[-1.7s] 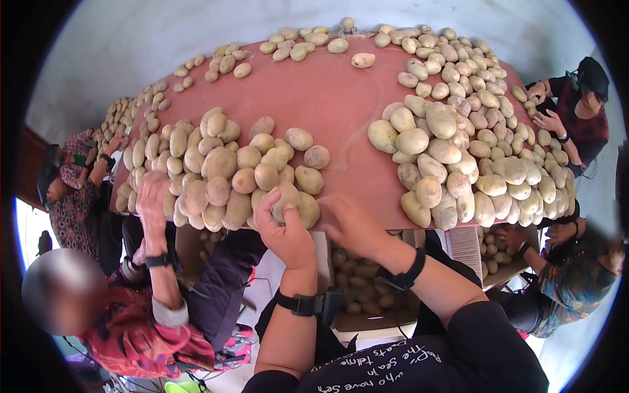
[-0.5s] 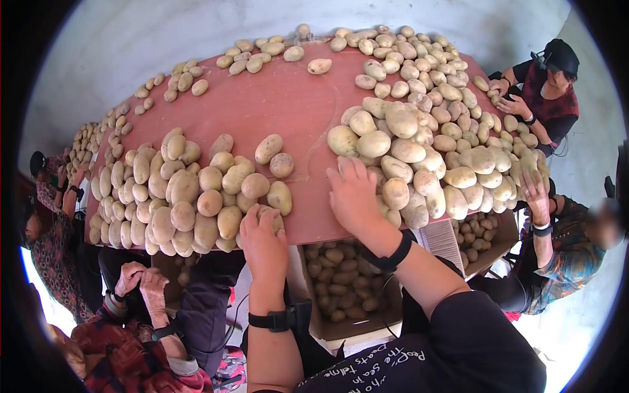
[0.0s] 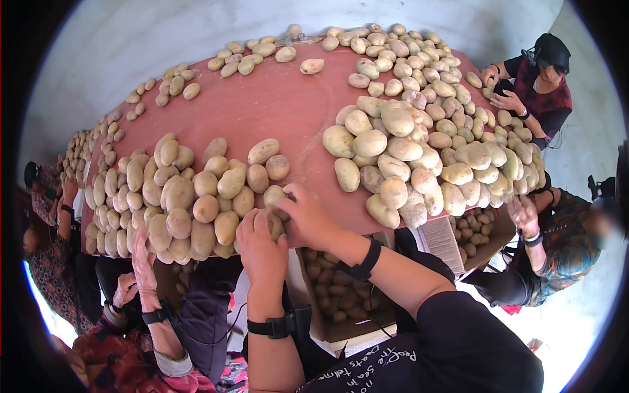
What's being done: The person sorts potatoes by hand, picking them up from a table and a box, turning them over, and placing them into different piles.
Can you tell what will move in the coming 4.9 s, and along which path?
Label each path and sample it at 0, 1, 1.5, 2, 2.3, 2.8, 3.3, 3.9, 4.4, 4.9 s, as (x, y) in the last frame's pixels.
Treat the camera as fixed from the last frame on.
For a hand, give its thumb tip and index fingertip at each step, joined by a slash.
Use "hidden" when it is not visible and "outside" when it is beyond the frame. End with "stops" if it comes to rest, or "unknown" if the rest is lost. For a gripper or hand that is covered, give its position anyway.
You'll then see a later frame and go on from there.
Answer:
tan potato with dark marks: (272, 226) (300, 226) (312, 215) (357, 200) stops
greenish oval potato: (276, 199) (317, 195) (353, 160) (357, 160) (359, 160) (366, 164) (375, 171) stops
left hand: (281, 240)/(266, 211) (306, 235)/(296, 203) (322, 222)/(304, 197) (366, 213)/(349, 189) (366, 212)/(349, 188) (363, 213)/(344, 190) (360, 215)/(341, 192) (329, 206)/(311, 186) (218, 226)/(203, 213) (239, 239)/(226, 221)
right hand: (290, 219)/(273, 201) (324, 206)/(312, 180) (363, 168)/(352, 151) (368, 171)/(360, 149) (368, 174)/(363, 149) (368, 175)/(367, 151) (376, 172)/(379, 157) (358, 169)/(359, 164) (301, 242)/(293, 235) (264, 261)/(242, 248)

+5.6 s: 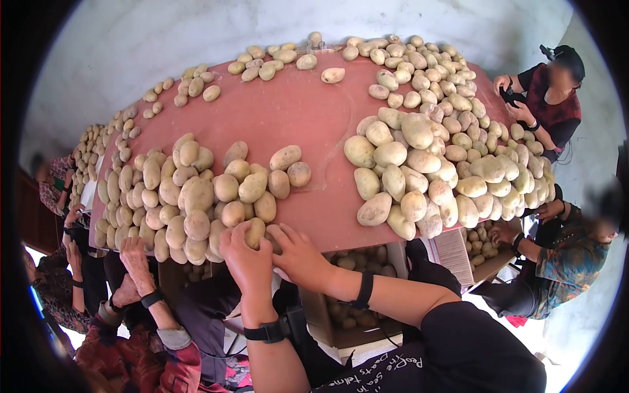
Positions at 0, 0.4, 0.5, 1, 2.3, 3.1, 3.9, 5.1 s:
large greyish potato: (273, 241) (282, 235) (282, 235) (365, 176) (409, 165) stops
yellow-tan oblong potato: (255, 233) (260, 232) (261, 232) (272, 232) (312, 242) (446, 147) (442, 148) hidden
round pinkish potato: (233, 213) (233, 213) (233, 213) (233, 213) (233, 213) (265, 225) (272, 232) (443, 178)
left hand: (260, 241)/(249, 226) (264, 241)/(254, 224) (264, 242)/(254, 224) (278, 242)/(263, 223) (299, 237)/(298, 219) (274, 235)/(256, 212) (279, 243)/(260, 219) (310, 218)/(310, 209)
right hand: (279, 261)/(264, 249) (288, 255)/(275, 243) (291, 255)/(277, 244) (361, 185)/(359, 171) (323, 249)/(315, 227) (446, 156)/(453, 139) (455, 143)/(456, 135) (436, 190)/(445, 166)

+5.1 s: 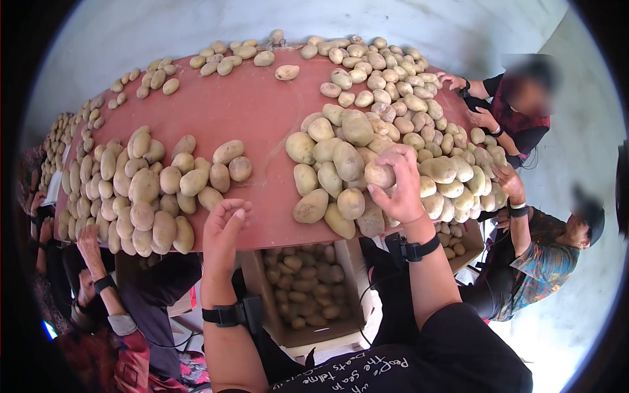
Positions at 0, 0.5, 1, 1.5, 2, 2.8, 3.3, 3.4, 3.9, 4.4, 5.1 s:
round pinkish potato: (379, 174) (374, 184) stops
round blemished potato: (240, 169) (240, 169) (240, 169) (240, 169) (238, 169) (251, 226) (251, 219) (251, 219) (244, 218) (241, 221) (238, 219)
long pale speckled potato: (228, 152) (228, 152) (228, 152) (228, 152) (228, 152) (228, 152) (228, 152) (228, 152) (228, 152) (247, 158) hidden
left hand: (240, 211)/(242, 202) (239, 205)/(240, 199) (229, 205)/(228, 197) (252, 218)/(251, 209) (225, 228)/(226, 216) (210, 225)/(226, 213) (215, 223)/(224, 211) (215, 222)/(224, 209) (208, 224)/(216, 211) (206, 223)/(213, 211) (202, 223)/(208, 210)
right hand: (372, 186)/(381, 161) (373, 196)/(373, 167) (374, 192)/(379, 162) (283, 234)/(271, 227) (230, 206)/(223, 179) (225, 230)/(238, 219) (278, 153)/(270, 147) (278, 153)/(270, 147) (267, 179)/(259, 167) (249, 174)/(245, 148) (261, 143)/(262, 137)

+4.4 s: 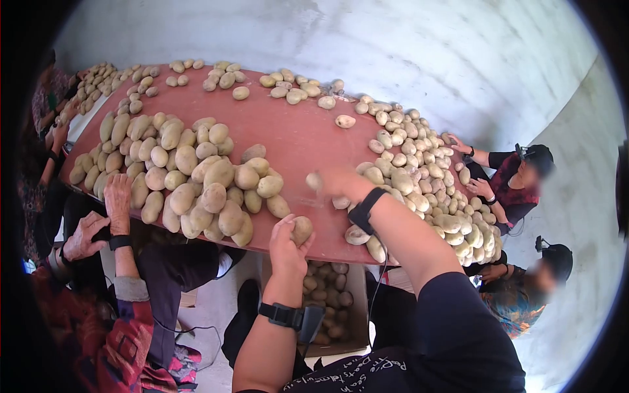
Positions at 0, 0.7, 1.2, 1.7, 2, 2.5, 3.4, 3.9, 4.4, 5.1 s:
round blemished potato: (302, 230) (300, 228) (304, 217) hidden hidden hidden hidden hidden hidden hidden
small tan oval potato: (278, 206) (278, 206) (278, 206) (278, 206) (278, 206) (278, 206) (269, 202) (322, 174) hidden hidden
left hand: (289, 221)/(291, 214) (286, 220)/(286, 212) (288, 219)/(289, 212) (289, 219)/(288, 211) (285, 220)/(280, 213) (279, 220)/(275, 213) (273, 219)/(267, 212) (272, 221)/(266, 212) (275, 220)/(269, 211) (270, 220)/(265, 211)
right hand: (321, 194)/(319, 173) (333, 173)/(331, 169) (311, 230)/(290, 217) (342, 175)/(336, 172) (309, 184)/(307, 173) (284, 191)/(284, 170) (267, 213)/(277, 195) (318, 187)/(325, 165) (349, 170)/(356, 154) (265, 191)/(272, 171)

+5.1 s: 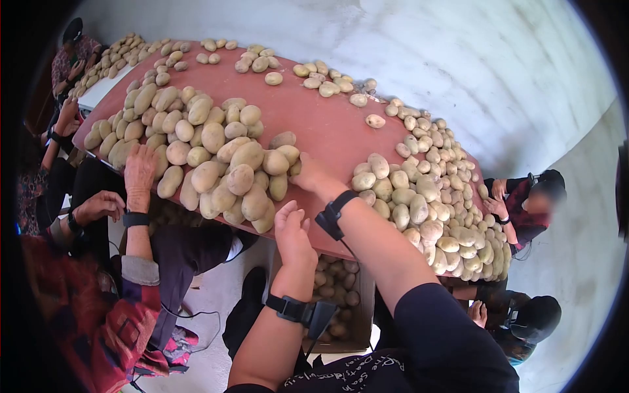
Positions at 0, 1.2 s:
right hand: (292, 180)/(301, 160) (395, 159)/(399, 156)

